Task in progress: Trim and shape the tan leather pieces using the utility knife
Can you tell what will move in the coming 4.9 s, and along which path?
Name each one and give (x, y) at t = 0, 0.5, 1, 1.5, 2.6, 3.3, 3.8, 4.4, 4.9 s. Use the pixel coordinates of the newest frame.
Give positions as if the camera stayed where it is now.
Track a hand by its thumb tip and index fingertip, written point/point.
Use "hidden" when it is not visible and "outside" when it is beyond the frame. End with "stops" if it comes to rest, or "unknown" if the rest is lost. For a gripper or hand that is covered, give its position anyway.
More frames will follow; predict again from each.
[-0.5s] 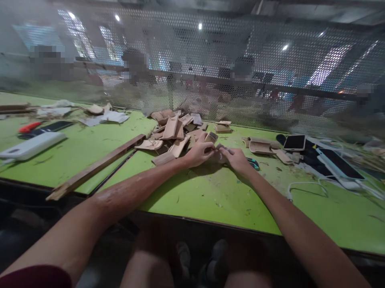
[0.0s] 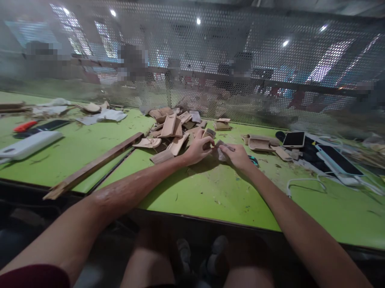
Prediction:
small tan leather piece: (210, 134) (209, 134) (208, 134) (207, 133) (214, 144) (215, 143) (213, 143) (214, 145) (215, 146)
crumpled whitish paper scrap: (221, 154) (222, 155) (218, 151) (219, 149) hidden hidden hidden (232, 147) (236, 149)
left hand: (215, 148)/(214, 145) (215, 146)/(214, 147) (212, 143)/(210, 145) (211, 141)/(209, 144) (218, 150)/(216, 151) (218, 149)/(216, 150) (216, 151)/(213, 153) (216, 152)/(214, 154) (214, 154)/(217, 152)
right hand: (219, 146)/(221, 153) (217, 147)/(223, 156) (220, 144)/(219, 152) (216, 150)/(218, 155) (224, 142)/(215, 135) (222, 141)/(215, 136) (223, 141)/(217, 138) (231, 140)/(220, 136) (231, 138)/(223, 136)

